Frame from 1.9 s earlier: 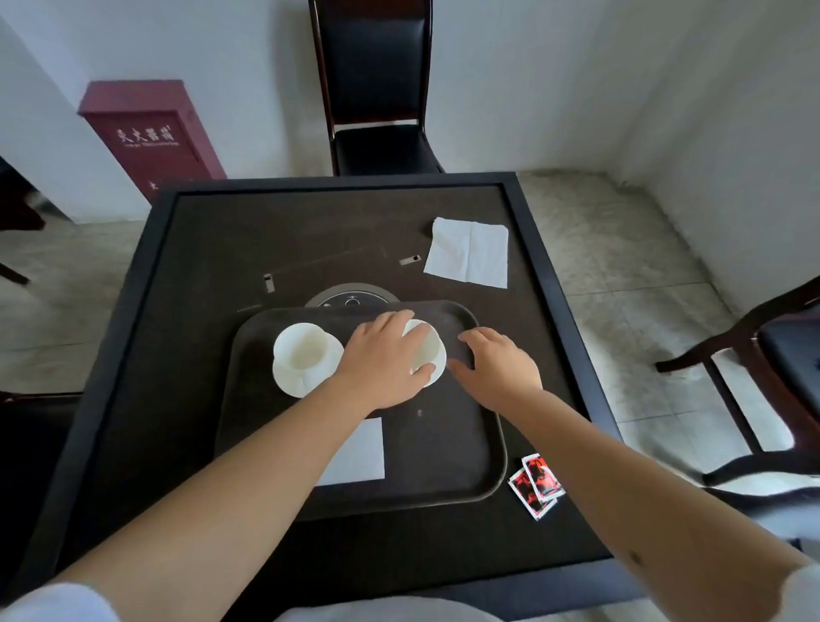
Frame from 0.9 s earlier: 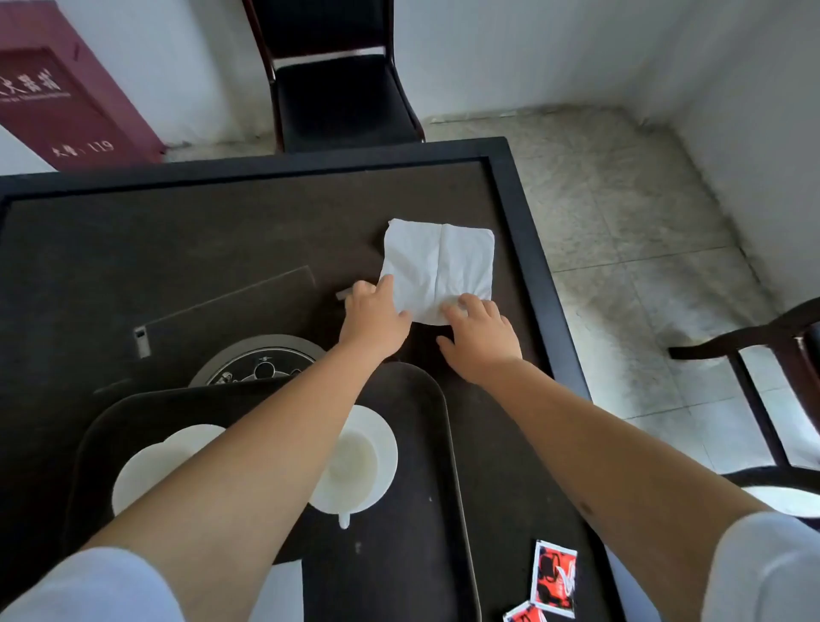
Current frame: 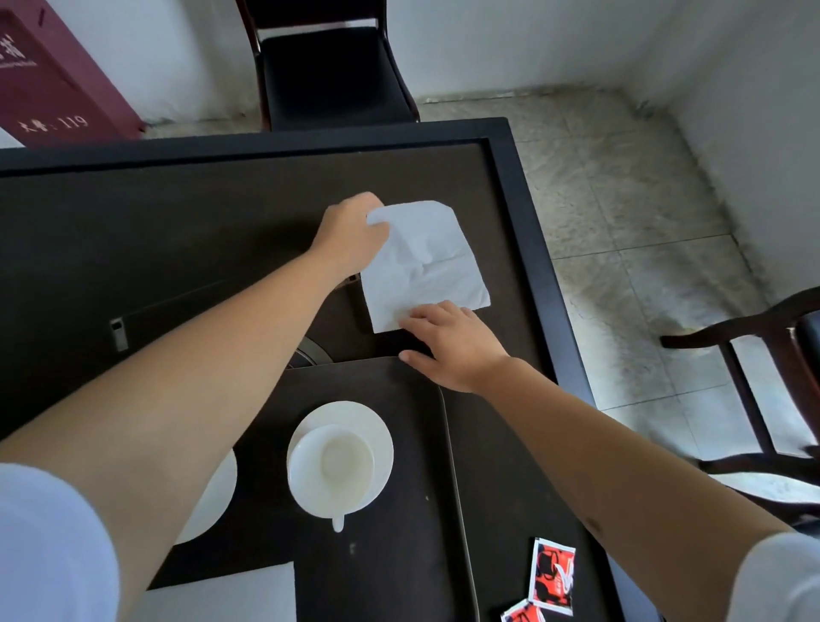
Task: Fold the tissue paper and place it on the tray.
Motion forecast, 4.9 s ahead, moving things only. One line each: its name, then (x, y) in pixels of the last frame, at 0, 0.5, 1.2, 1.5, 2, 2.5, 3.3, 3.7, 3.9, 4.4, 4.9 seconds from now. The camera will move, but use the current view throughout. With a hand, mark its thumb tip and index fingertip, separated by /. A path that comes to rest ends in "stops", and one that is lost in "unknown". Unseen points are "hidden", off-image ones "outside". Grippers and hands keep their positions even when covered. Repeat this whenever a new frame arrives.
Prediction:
white tissue paper: (422, 264) (427, 287) (424, 296) (424, 299) (427, 318) (381, 487) outside outside outside outside outside
left hand: (376, 222)/(381, 225) (384, 308)/(392, 300) (385, 307)/(382, 292) (387, 295)/(385, 295) (375, 302)/(380, 290) (292, 484)/(308, 462) outside outside outside outside outside
right hand: (404, 352)/(404, 322) (468, 284)/(482, 230) (463, 285)/(444, 238) (453, 283)/(455, 272) (471, 320)/(469, 312) (454, 472)/(448, 453) outside outside outside outside (285, 601)/(282, 595)

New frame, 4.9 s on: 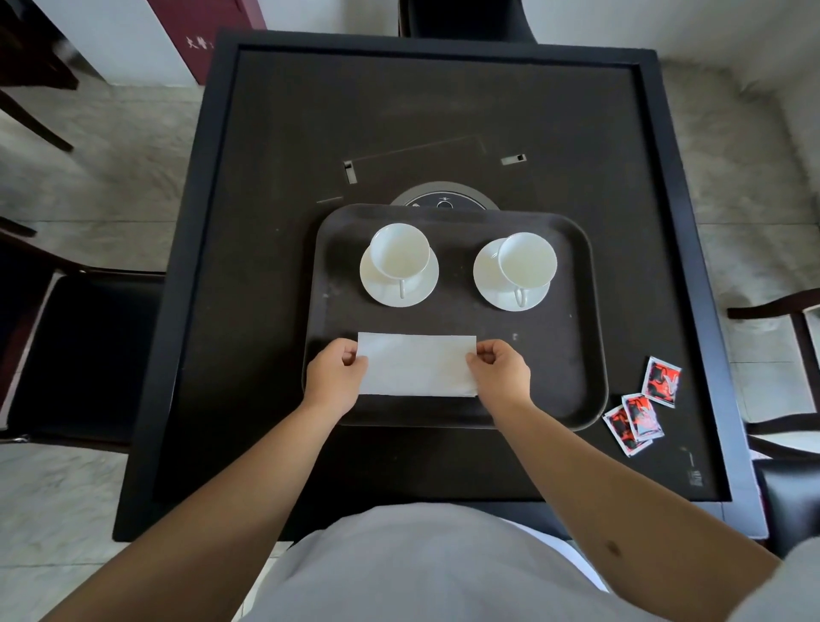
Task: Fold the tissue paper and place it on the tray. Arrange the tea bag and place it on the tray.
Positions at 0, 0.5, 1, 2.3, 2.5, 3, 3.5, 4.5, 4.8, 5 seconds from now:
red and black tea bag: (642, 417) (642, 417) (642, 417) (642, 417) (642, 417) (633, 413) (627, 412) (599, 439) (584, 449) (583, 452)
left hand: (358, 357)/(362, 352) (357, 358)/(355, 338) (365, 378)/(354, 348) (494, 457)/(490, 401) (553, 466)/(551, 414) (650, 439)/(653, 397) (648, 422)/(656, 375) (626, 456)/(633, 449) (611, 467)/(610, 455) (609, 469)/(611, 462)
right hand: (474, 353)/(471, 350) (477, 361)/(478, 348) (475, 371)/(486, 344) (551, 485)/(569, 443) (601, 489)/(616, 453) (659, 438)/(663, 416) (658, 431)/(651, 420) (679, 418)/(674, 423) (642, 429)/(647, 421) (630, 431)/(638, 429)

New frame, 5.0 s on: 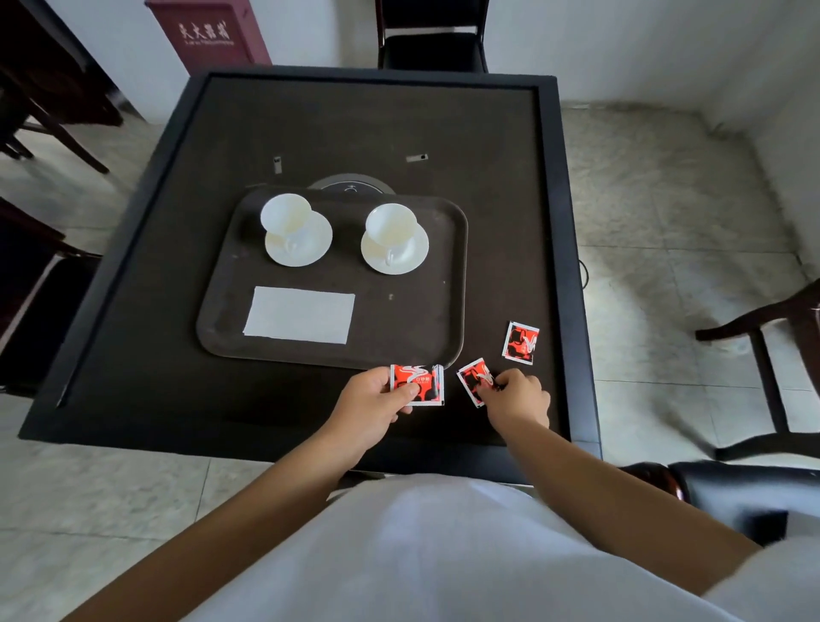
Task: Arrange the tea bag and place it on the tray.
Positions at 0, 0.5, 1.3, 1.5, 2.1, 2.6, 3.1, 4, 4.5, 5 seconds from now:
red and black tea bag: (416, 385) (420, 372) (415, 362) hidden hidden hidden hidden hidden hidden hidden
red and black tea bag: (478, 382) (486, 360) (440, 364) (444, 369) (455, 372) (447, 368) (442, 358) hidden hidden hidden
red and black tea bag: (520, 342) (520, 342) (520, 342) (520, 342) (520, 342) (514, 340) (478, 352) (432, 350) (411, 346) (398, 332)
left hand: (412, 383)/(416, 378) (417, 370)/(421, 365) (433, 366)/(439, 360) (439, 372)/(443, 362) (444, 367)/(450, 367) (437, 361)/(441, 363) (439, 354)/(446, 356) (425, 352)/(430, 345) (397, 337)/(397, 326) (379, 323)/(382, 310)
right hand: (481, 382)/(495, 383) (495, 358)/(499, 358) (454, 344)/(450, 353) (455, 349)/(452, 356) (500, 334)/(494, 351) (513, 342)/(522, 344) (484, 346)/(484, 343) (451, 345)/(444, 322) (427, 343)/(423, 325) (412, 326)/(409, 315)

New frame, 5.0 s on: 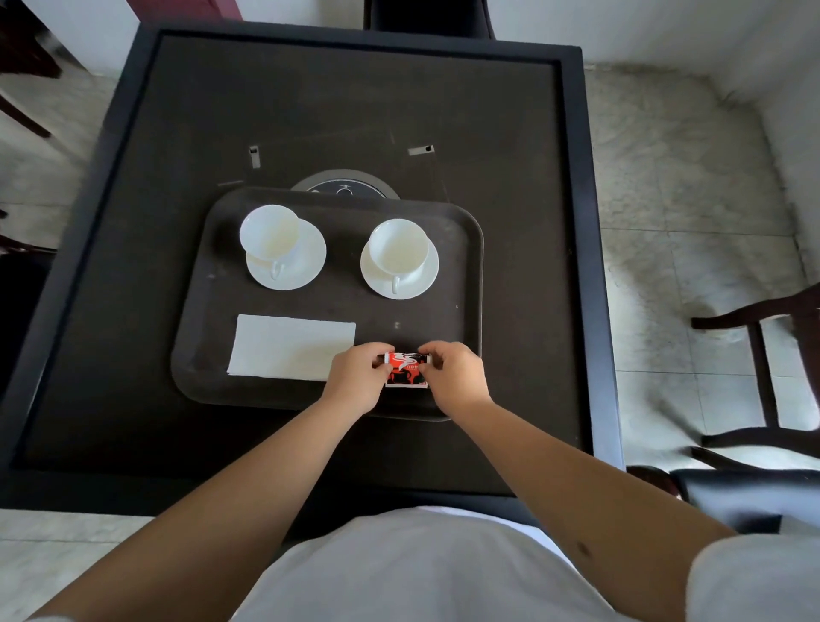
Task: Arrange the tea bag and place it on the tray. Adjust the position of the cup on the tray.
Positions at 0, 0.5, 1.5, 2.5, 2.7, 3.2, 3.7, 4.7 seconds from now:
left hand: (387, 362)/(389, 343) (399, 371)/(390, 329) (392, 378)/(402, 355) (368, 340)/(358, 272) (365, 307)/(357, 240) (382, 270)/(378, 209) (389, 270)/(392, 220) (379, 275)/(368, 219)
right hand: (424, 364)/(420, 348) (423, 358)/(431, 337) (425, 380)/(417, 362) (398, 352)/(424, 293) (395, 317)/(423, 259) (398, 267)/(424, 216) (402, 277)/(418, 224) (404, 284)/(434, 224)

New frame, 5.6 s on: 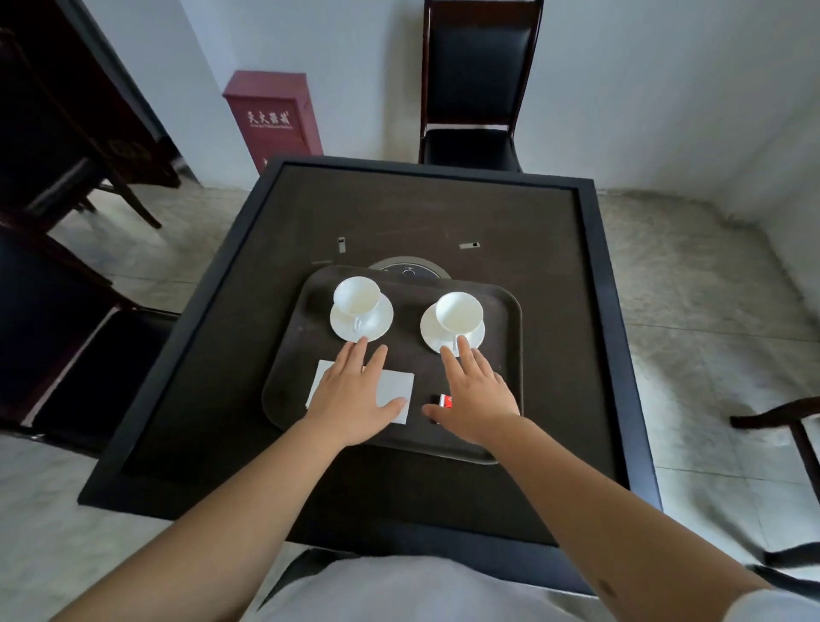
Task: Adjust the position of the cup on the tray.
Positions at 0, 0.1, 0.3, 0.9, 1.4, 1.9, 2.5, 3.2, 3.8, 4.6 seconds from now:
left hand: (401, 394)/(381, 340) (394, 395)/(371, 344) (375, 392)/(353, 343) (329, 327)/(324, 284) (345, 309)/(348, 267) (346, 310)/(354, 271) (345, 314)/(357, 275) (337, 295)/(354, 279) (338, 300)/(340, 289) (336, 292)/(343, 290)
right hand: (422, 405)/(443, 344) (414, 407)/(433, 346) (403, 406)/(415, 344) (345, 345)/(370, 303) (350, 312)/(374, 278) (353, 319)/(371, 283) (352, 325)/(369, 274) (371, 299)/(378, 293) (378, 313)/(378, 300) (377, 310)/(374, 301)

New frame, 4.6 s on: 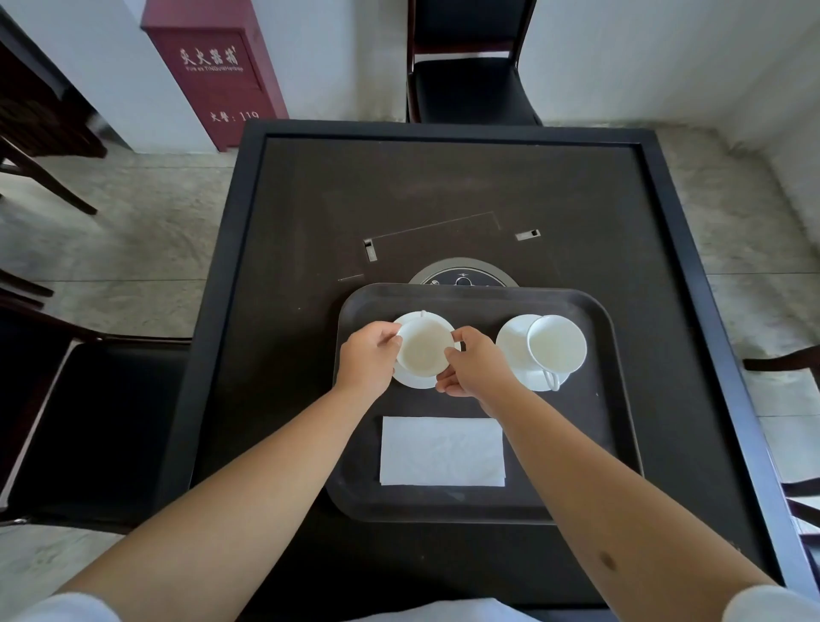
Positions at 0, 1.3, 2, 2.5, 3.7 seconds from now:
white cup: (556, 345) (556, 345) (554, 346) (541, 349) (538, 349)
left hand: (395, 335)/(400, 327) (479, 439)/(454, 369) (577, 389)/(536, 328) (555, 375)/(533, 321) (523, 353)/(521, 320)
right hand: (453, 352)/(445, 340) (487, 453)/(510, 376) (582, 368)/(582, 329) (564, 338)/(540, 314) (580, 349)/(571, 337)

